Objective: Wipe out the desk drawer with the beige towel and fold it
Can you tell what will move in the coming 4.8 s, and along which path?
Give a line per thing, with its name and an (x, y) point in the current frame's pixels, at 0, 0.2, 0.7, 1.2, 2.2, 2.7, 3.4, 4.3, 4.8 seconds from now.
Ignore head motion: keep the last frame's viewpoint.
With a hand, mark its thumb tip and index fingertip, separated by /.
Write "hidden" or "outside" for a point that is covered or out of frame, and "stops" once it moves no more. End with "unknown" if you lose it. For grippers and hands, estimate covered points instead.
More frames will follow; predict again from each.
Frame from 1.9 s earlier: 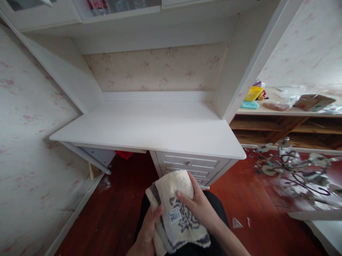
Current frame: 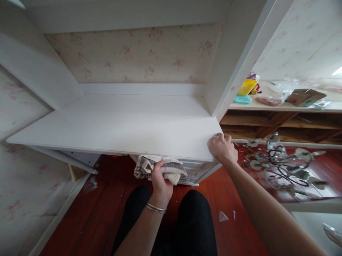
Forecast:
beige patterned towel: (161, 169) (180, 172) (202, 176) (174, 177) (167, 171) (206, 176) (160, 175) (113, 128) (144, 124)
left hand: (165, 161)/(165, 160) (183, 165)/(184, 162) (203, 170)/(206, 168) (177, 172)/(175, 170) (165, 164)/(165, 160) (205, 170)/(207, 169) (160, 171)/(159, 167) (122, 142)/(122, 132) (146, 134)/(150, 124)

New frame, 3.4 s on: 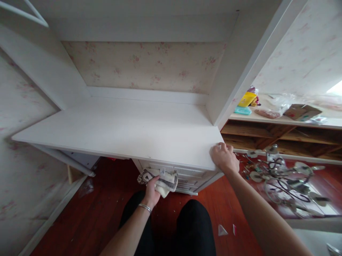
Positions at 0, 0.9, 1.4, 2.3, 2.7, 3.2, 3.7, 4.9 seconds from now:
beige patterned towel: (160, 181) (120, 132) (148, 129) stops
left hand: (161, 176)/(160, 173) (128, 145)/(129, 136) (150, 138)/(155, 129) (118, 138)/(122, 135) stops

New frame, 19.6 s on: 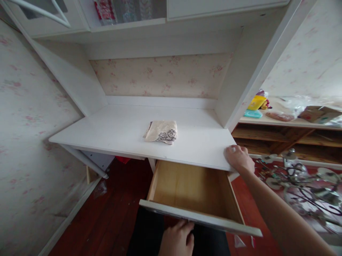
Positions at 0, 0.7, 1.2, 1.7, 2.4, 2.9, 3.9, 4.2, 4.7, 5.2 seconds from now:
beige patterned towel: (162, 132) (162, 132) (162, 131) (174, 149) (173, 163) (173, 181) (173, 179) (193, 183) (204, 194) (209, 232)
white-fronted wooden desk drawer: (193, 196) (187, 207) (181, 217) (185, 221) (192, 228) (192, 225) (195, 224) (191, 226) (193, 230) (191, 226)
right hand: (229, 147)/(231, 147) (201, 146)/(201, 139) (158, 141)/(159, 133) (171, 162)/(167, 152) (175, 178)/(167, 170) (174, 194)/(168, 182) (169, 184)/(164, 177) (195, 191)/(185, 180) (210, 201)/(200, 194) (224, 249)/(206, 234)

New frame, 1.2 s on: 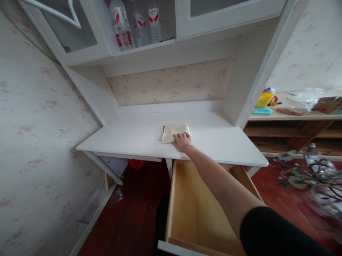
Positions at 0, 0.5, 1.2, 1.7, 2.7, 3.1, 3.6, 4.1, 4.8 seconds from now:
beige patterned towel: (176, 133) (189, 149) (190, 162) (191, 181) (190, 179) (211, 182) (224, 191) (235, 229) (213, 219)
white-fronted wooden desk drawer: (206, 212) (211, 215) (219, 219) (219, 216) (221, 216) (218, 218) (221, 220) (218, 217) (217, 216)
right hand: (175, 142)/(174, 135) (190, 160)/(184, 151) (196, 174)/(187, 167) (194, 192)/(186, 181) (188, 183)/(182, 177) (215, 188)/(203, 179) (232, 197)/(220, 191) (254, 243)/(233, 230) (223, 236)/(210, 224)

